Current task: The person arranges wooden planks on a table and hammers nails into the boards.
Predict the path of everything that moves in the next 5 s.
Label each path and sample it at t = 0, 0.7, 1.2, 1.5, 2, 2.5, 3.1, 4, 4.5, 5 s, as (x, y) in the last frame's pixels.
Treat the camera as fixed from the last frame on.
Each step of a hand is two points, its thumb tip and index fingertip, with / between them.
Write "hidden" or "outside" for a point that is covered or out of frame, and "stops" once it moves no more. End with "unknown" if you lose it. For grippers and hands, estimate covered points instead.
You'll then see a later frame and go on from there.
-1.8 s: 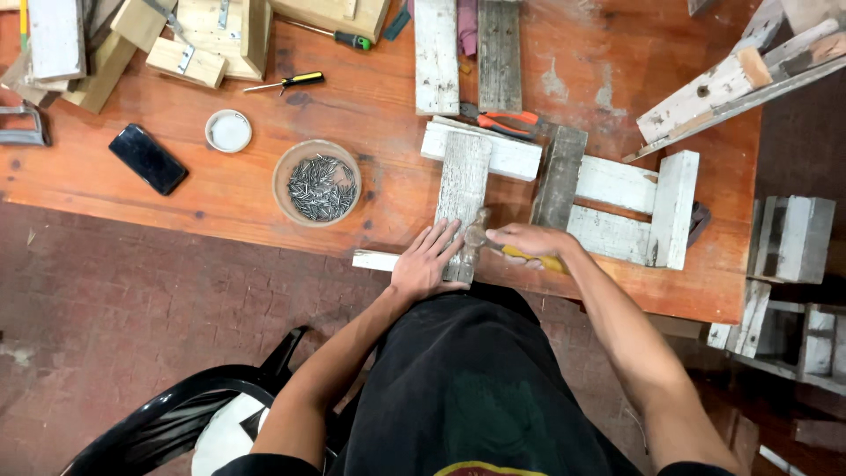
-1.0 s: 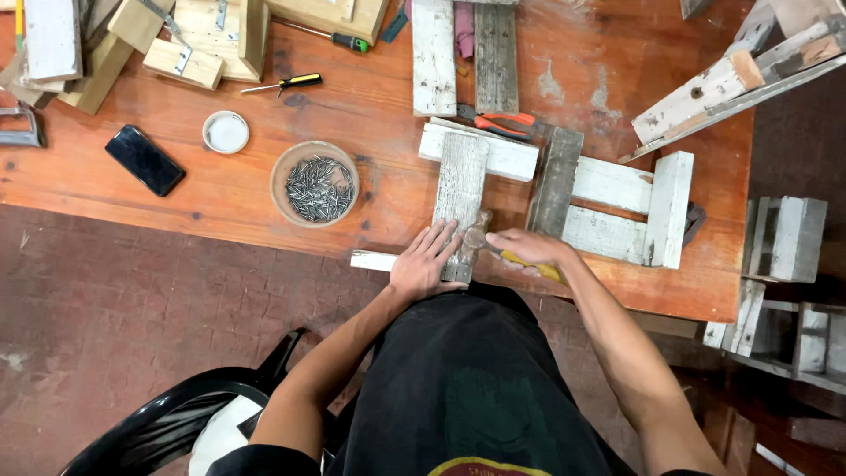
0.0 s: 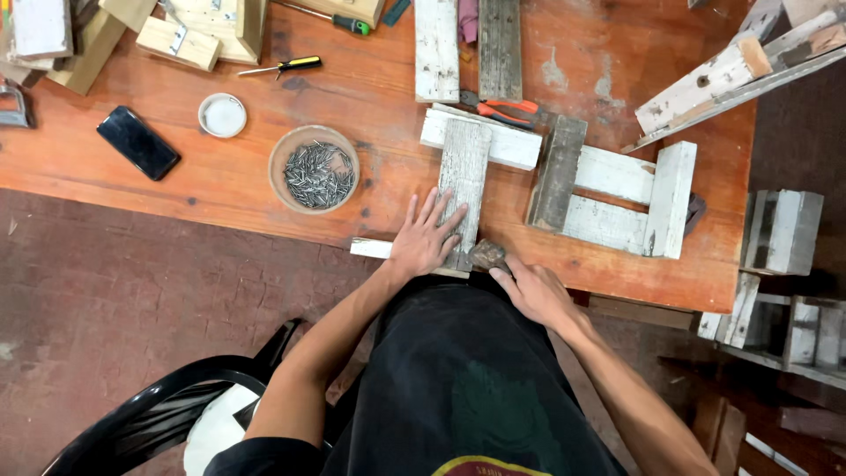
hammer with yellow handle: (493, 259) (486, 258) (488, 245) (479, 249) (484, 251) (486, 256) (487, 248) (471, 267) (508, 208) (497, 202)
left hand: (460, 237)/(467, 208) (461, 236)/(467, 205) (459, 238)/(467, 207) (459, 237)/(467, 208) (460, 237)/(468, 207) (459, 236)/(468, 207) (458, 236)/(467, 208) (459, 234)/(468, 205) (447, 211)/(436, 176) (441, 193)/(441, 199)
right hand: (491, 274)/(503, 269) (486, 271)/(496, 262) (485, 258)/(497, 250) (481, 260)/(491, 251) (488, 266)/(497, 262) (491, 272)/(499, 258) (490, 266)/(505, 264) (482, 278)/(487, 262) (492, 208)/(496, 196) (480, 196)/(485, 182)

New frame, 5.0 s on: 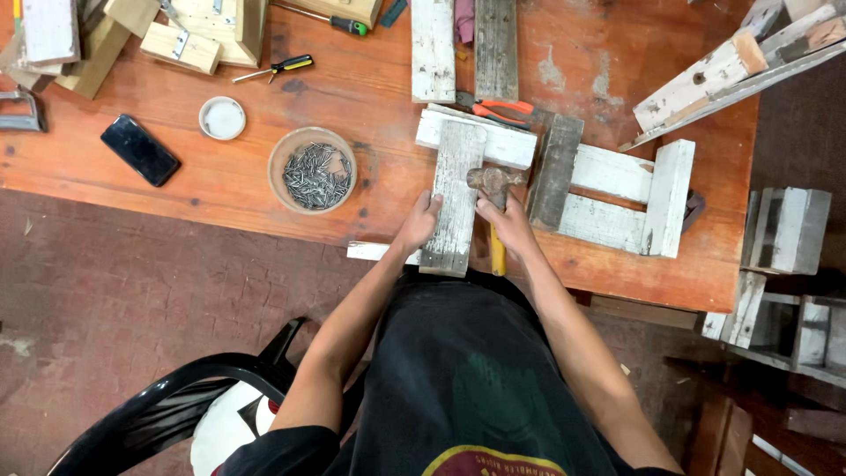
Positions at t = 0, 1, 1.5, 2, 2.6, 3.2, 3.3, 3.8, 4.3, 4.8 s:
hammer with yellow handle: (496, 205) (498, 230) (500, 234) (513, 238) (496, 244) (488, 257) (472, 263) (469, 263) (492, 251) (473, 265)
left hand: (440, 196)/(441, 202) (414, 273)/(416, 250) (415, 279)/(414, 228) (461, 284)/(454, 223) (455, 282)/(451, 220) (458, 284)/(452, 220) (456, 283)/(449, 222) (459, 282)/(452, 219) (459, 284)/(451, 221) (457, 286)/(451, 226)
right hand: (478, 200)/(484, 185) (480, 223)/(487, 209) (481, 228)/(486, 214) (500, 235)/(502, 250) (491, 252)/(500, 246) (482, 269)/(498, 259) (472, 276)/(486, 259) (471, 275)/(486, 257) (474, 264)/(498, 264) (479, 277)/(493, 250)

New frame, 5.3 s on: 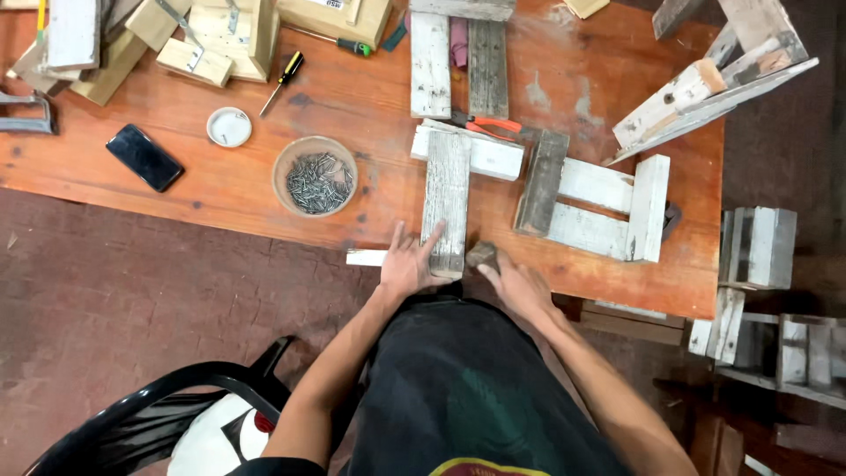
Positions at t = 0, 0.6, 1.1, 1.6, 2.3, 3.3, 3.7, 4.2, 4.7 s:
hammer with yellow handle: (484, 257) (494, 215) (494, 216) (517, 231) stops
L-shaped plank assembly: (446, 214) (442, 213) (455, 213) (453, 213) (486, 179) (538, 139) (611, 149) (667, 146) (678, 134)
slatted wooden panel with two end blocks: (592, 209) (592, 209) (592, 209) (592, 209) (592, 209) (592, 209) (592, 209) (546, 212) (582, 185)
left hand: (452, 286)/(443, 224) (433, 281)/(436, 228) (451, 294)/(447, 231) (461, 261)/(436, 190) (475, 166)/(465, 135) (442, 115)/(436, 86) (468, 126)/(482, 128) (562, 175)/(534, 164) (582, 154)/(562, 130)
right hand: (476, 267)/(491, 252) (497, 237)/(503, 221) (485, 232)/(497, 221) (462, 260)/(478, 215) (513, 226)/(506, 176) (543, 158)/(558, 121) (624, 162)/(643, 121) (676, 161)/(690, 132) (689, 151)/(700, 127)

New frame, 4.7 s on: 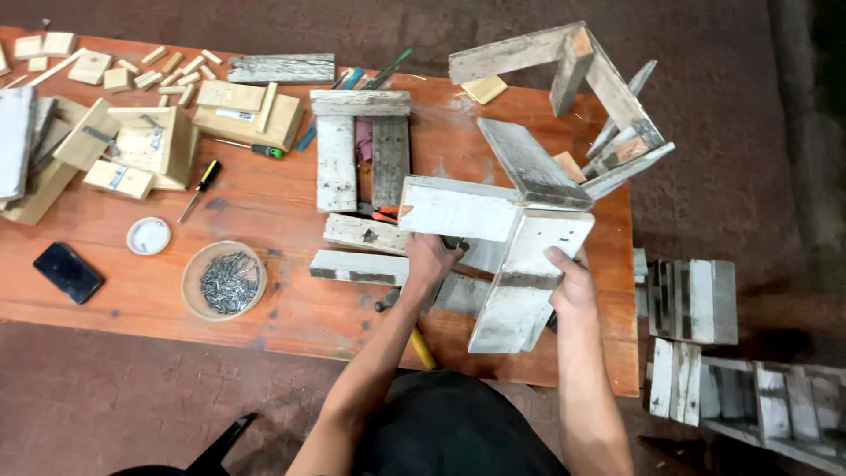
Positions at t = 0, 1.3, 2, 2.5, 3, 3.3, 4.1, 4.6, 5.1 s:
L-shaped plank assembly: (535, 231) (408, 214) (385, 201) (315, 192) (368, 207) (406, 207) (441, 183) (458, 180) (436, 195)
slatted wooden panel with two end blocks: (476, 271) (347, 237) (312, 226) (336, 230) (388, 228) stops
white wooden block: (358, 267) (358, 267) (358, 267) (358, 267) (367, 271) (369, 265) (388, 234) (387, 219) (396, 160)
worn white wooden block: (368, 235) (368, 235) (368, 235) (368, 235) (368, 235) (368, 235) (395, 251) (395, 237) hidden
left hand: (458, 250)/(441, 227) (311, 249)/(303, 253) (304, 232)/(293, 238) (345, 254)/(350, 257) (337, 257)/(333, 259) (335, 252)/(332, 256) (377, 252)/(386, 214) (369, 231)/(378, 203) (368, 196)/(366, 159)
right hand: (546, 249)/(556, 224) (412, 226)/(431, 206) (385, 212)/(428, 178) (300, 217)/(350, 182) (360, 226)/(400, 188) (398, 225)/(440, 194) (427, 203)/(473, 174) (443, 206)/(493, 186) (419, 219)/(464, 191)

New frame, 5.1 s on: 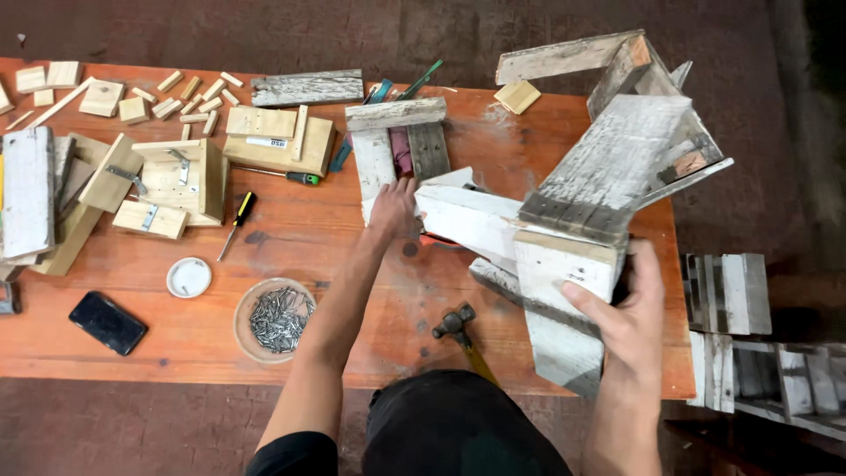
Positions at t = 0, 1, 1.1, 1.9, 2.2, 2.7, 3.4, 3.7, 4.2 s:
L-shaped plank assembly: (571, 258) (454, 269) (447, 268) (349, 284) (343, 286) (344, 294) (353, 309) (353, 312) (361, 306)
slatted wooden panel with two end blocks: (497, 274) (497, 274) (497, 274) (497, 274) (497, 274) (497, 274) (497, 274) (423, 283) (469, 274)
white wooden block: (443, 182) (416, 199) stops
left hand: (417, 222)/(413, 184) (433, 283)/(407, 203) (427, 285)/(406, 211) (364, 309)/(334, 249) (332, 300)/(331, 249) (355, 283)/(328, 253) (347, 291)/(332, 263) (352, 296)/(341, 266) (356, 295)/(351, 265)
right hand: (556, 284)/(602, 252) (468, 304)/(482, 254) (459, 304)/(473, 252) (363, 307)/(354, 260) (366, 312)/(361, 274) (364, 315)/(363, 284) (348, 286)/(373, 236) (429, 265)/(445, 237) (485, 255)/(501, 254)

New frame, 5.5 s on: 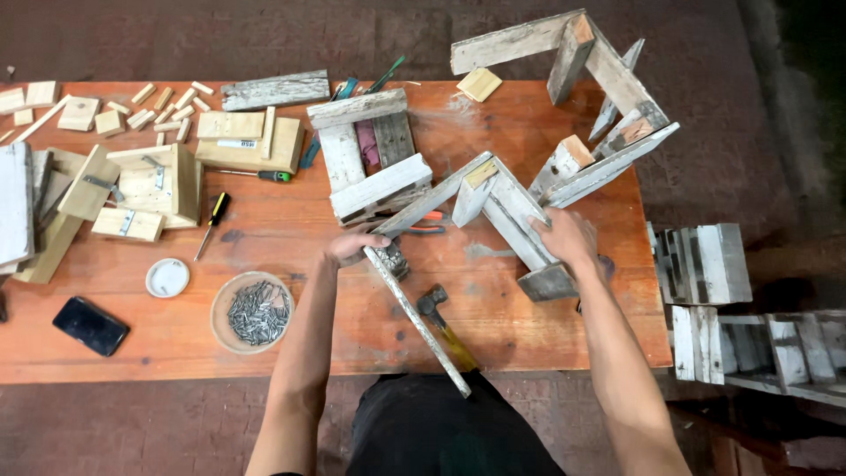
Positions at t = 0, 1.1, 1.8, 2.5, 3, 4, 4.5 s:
slatted wooden panel with two end blocks: (517, 223) (525, 224) (534, 226) (537, 230) (537, 230) (532, 229) (528, 227)
left hand: (399, 241)/(401, 219) (392, 236)/(392, 209) (392, 234)/(390, 210) stops
right hand: (531, 217)/(541, 226) (550, 229)/(547, 217) (567, 224)/(558, 223) (600, 250)/(587, 241) (489, 273)/(497, 268) (541, 221)/(539, 213) (490, 193)/(482, 146)

